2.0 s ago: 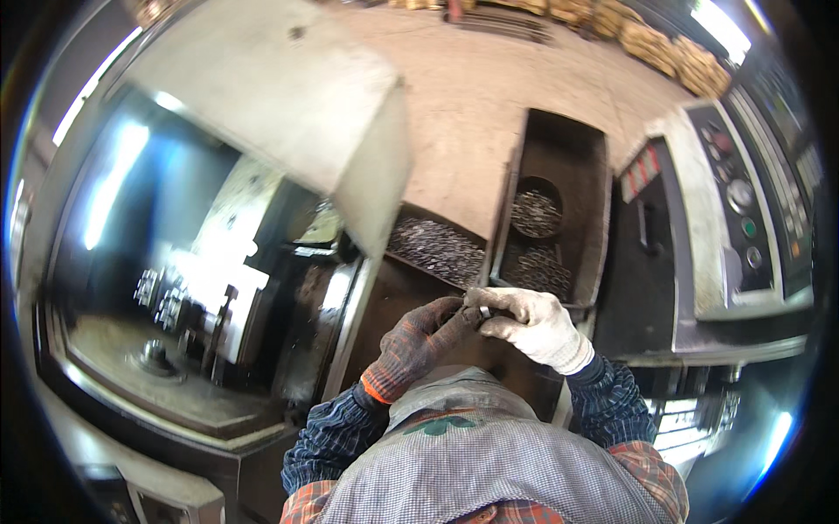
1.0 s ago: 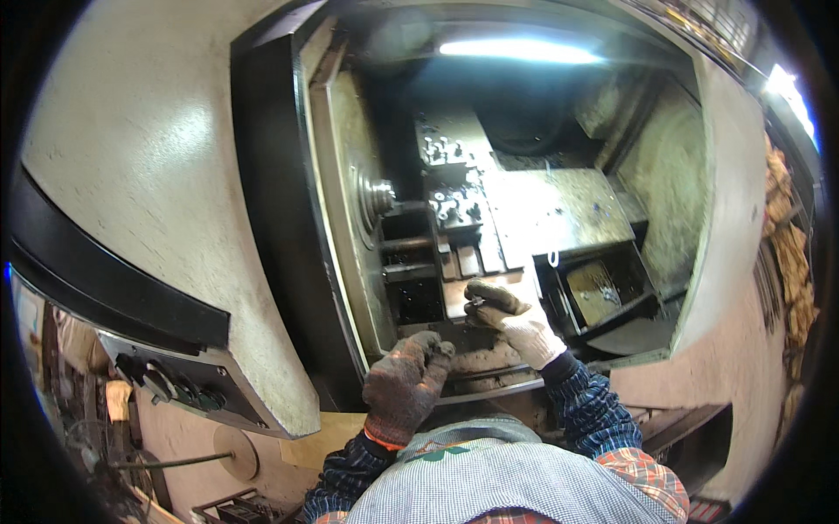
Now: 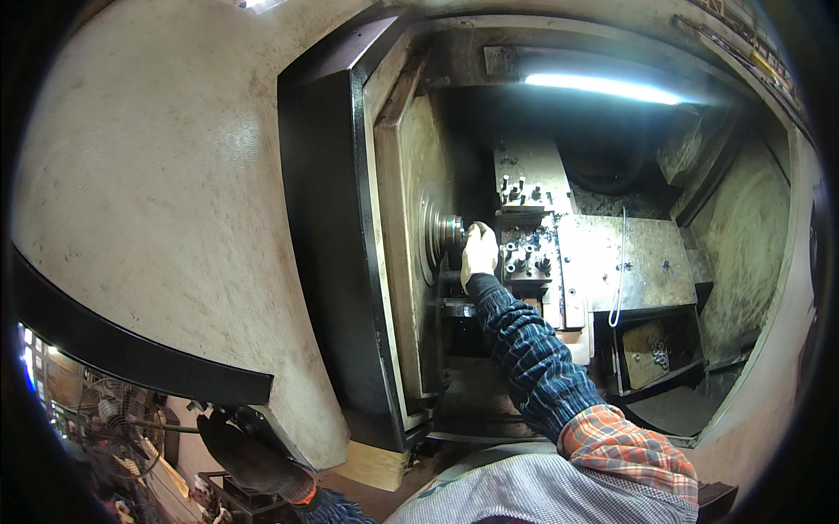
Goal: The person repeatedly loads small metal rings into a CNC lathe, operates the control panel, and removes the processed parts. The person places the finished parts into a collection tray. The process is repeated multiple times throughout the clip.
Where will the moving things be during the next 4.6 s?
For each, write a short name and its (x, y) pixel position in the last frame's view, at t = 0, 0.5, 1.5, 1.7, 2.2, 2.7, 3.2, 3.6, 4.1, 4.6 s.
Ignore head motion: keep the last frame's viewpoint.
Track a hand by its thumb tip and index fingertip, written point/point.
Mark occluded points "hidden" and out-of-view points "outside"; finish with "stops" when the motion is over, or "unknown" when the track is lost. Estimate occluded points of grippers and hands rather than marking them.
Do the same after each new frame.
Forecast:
left hand: (226, 424)/(201, 411) (225, 423)/(195, 417) (229, 416)/(199, 413) (235, 423)/(203, 416) (279, 425)/(233, 436) (264, 434)/(239, 420) (247, 421)/(220, 403) (534, 478)/(546, 456) (638, 507)/(656, 501) (644, 515)/(658, 505)
right hand: (474, 227)/(476, 223) (481, 224)/(477, 222) (447, 238)/(469, 228) (446, 235)/(469, 226) (447, 236)/(473, 225) (457, 324)/(455, 318) (608, 447)/(599, 444) outside/(674, 522) outside outside/(583, 523)

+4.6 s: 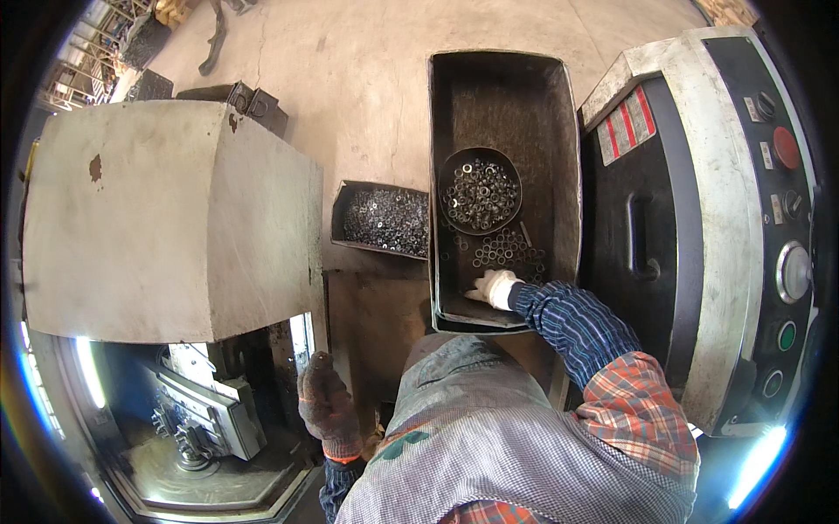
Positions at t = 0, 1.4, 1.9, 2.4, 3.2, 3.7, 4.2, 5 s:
handful of small metal rings: hidden hidden hidden (519, 280) (594, 280) (729, 289) hidden hidden
small metal ring: hidden hidden hidden hidden (661, 423) (710, 418) (720, 385) (726, 359)
left hand: (327, 379)/(318, 356) (460, 294)/(469, 276) (496, 267)/(505, 260) (511, 254)/(529, 260) (607, 245)/(616, 268) (736, 293)/(751, 255) (717, 292)/(745, 261) (714, 296)/(756, 264)
right hand: (486, 295)/(471, 296) (507, 303)/(504, 288) (498, 275)/(496, 263) (564, 294)/(574, 273) (652, 428)/(665, 414) (709, 434)/(718, 409) (722, 387)/(721, 379) (729, 359)/(726, 352)

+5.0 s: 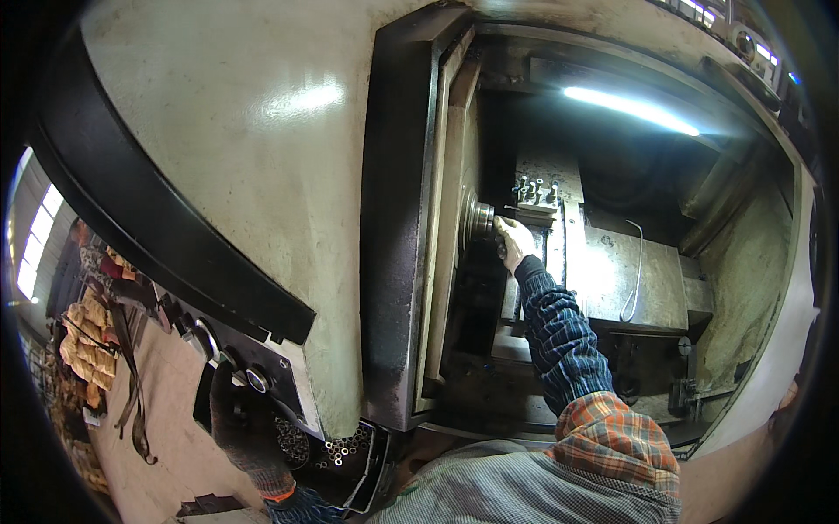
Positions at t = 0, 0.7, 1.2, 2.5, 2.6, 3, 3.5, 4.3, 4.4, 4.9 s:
left hand: (250, 398)/(222, 365) (245, 394)/(228, 364) (273, 419)/(248, 386) outside outside unknown
right hand: (496, 220)/(493, 222) (497, 224)/(501, 224) (507, 188)/(507, 182) (511, 182)/(504, 161) (458, 239)/(449, 207) outside unknown

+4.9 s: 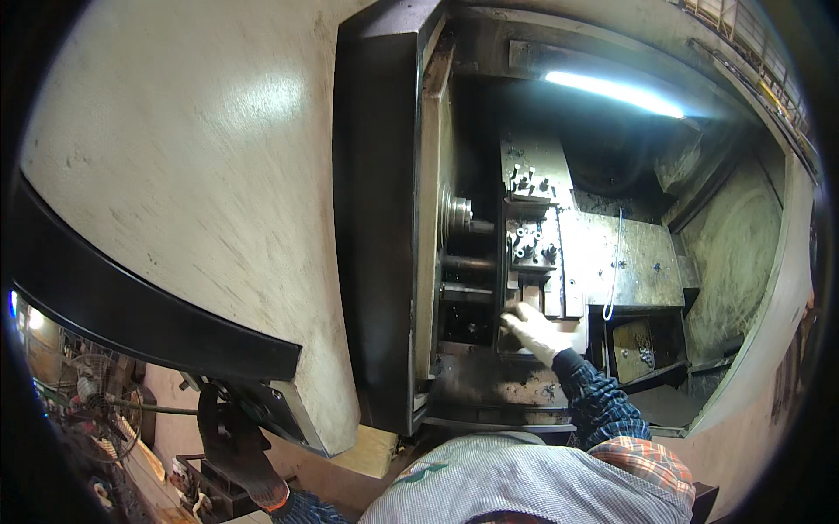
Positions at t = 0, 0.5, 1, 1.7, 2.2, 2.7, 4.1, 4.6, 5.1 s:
handful of small metal rings: hidden hidden hidden hidden hidden hidden (251, 435) (387, 461) outside
small metal ring: hidden hidden (478, 250) (475, 220) (471, 212) hidden (473, 219) hidden hidden
left hand: (230, 409)/(204, 386) (234, 411)/(205, 382) (233, 416)/(211, 390) (230, 413)/(202, 387) (228, 416)/(198, 388) (234, 417)/(214, 395) (262, 409)/(251, 386) (406, 471)/(416, 447) (610, 521)/(611, 516)
right hand: (506, 317)/(507, 311) (492, 326)/(496, 316) (475, 253)/(476, 243) (486, 207)/(481, 208) (466, 215)/(473, 211) (454, 217)/(476, 215) (514, 369)/(508, 362) (595, 476)/(589, 470) outside

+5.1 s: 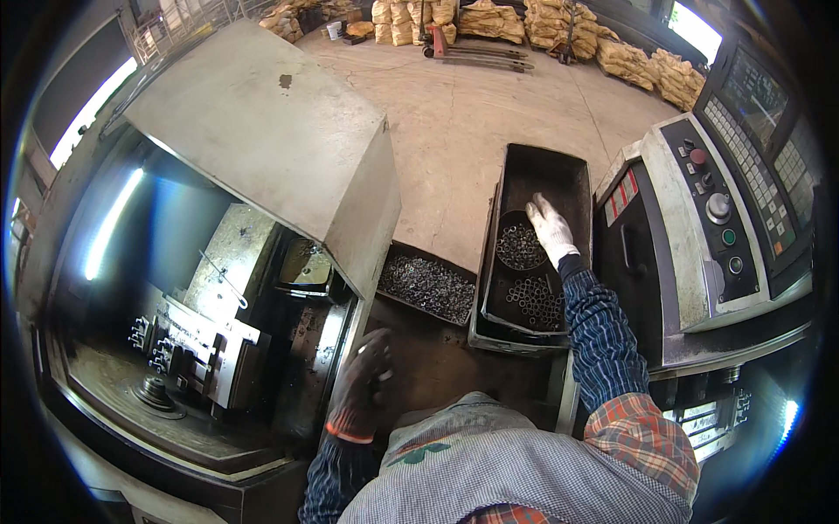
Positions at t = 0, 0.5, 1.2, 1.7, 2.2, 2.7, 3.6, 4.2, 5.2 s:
handful of small metal rings: (381, 377) (512, 303) (667, 242) (694, 241) (689, 242) (690, 243) hidden hidden (282, 359)
small metal ring: hidden hidden (705, 384) (713, 402) (710, 398) (719, 391) hidden hidden hidden
left hand: (376, 348)/(384, 339) (509, 266)/(524, 280) (679, 251)/(684, 238) (700, 250)/(712, 226) (694, 247)/(708, 223) (693, 248)/(709, 222) (696, 292)/(715, 262) (705, 291)/(723, 265) (296, 350)/(293, 327)
right hand: (528, 206)/(536, 197) (532, 311)/(526, 292) (705, 389)/(714, 372) (720, 405)/(717, 402) (721, 401)/(717, 396) (716, 392)/(721, 388) (740, 392)/(741, 388) (744, 379)/(742, 381) (741, 281)/(749, 258)

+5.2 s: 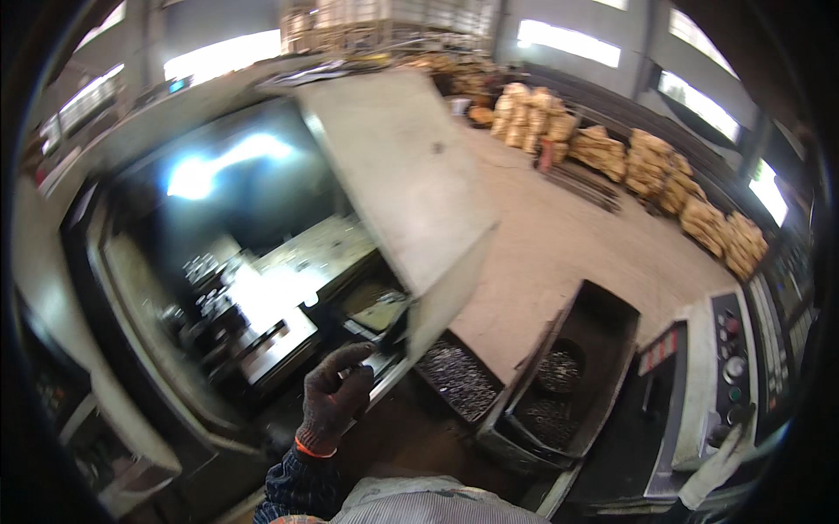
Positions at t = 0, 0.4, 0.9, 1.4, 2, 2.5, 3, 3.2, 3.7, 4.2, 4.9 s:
handful of small metal rings: (346, 373) (156, 470) (131, 505) hidden hidden hidden hidden hidden hidden hidden hidden
small metal ring: hidden (449, 343) (217, 337) (187, 317) (190, 320) (178, 315) hidden hidden hidden (181, 315) hidden
left hand: (365, 373)/(370, 353) (162, 461)/(146, 438) (124, 494)/(101, 475) (133, 508)/(113, 496) (119, 494)/(110, 493) stops
right hand: (736, 433)/(749, 415) (456, 345)/(447, 329) (229, 328)/(220, 334) (192, 320)/(193, 317) (192, 312)/(193, 312) (179, 317)/(190, 313) (176, 327)/(191, 314) (177, 325)/(192, 313) (175, 323)/(191, 310) (188, 350)/(203, 346) (407, 393)/(408, 398)

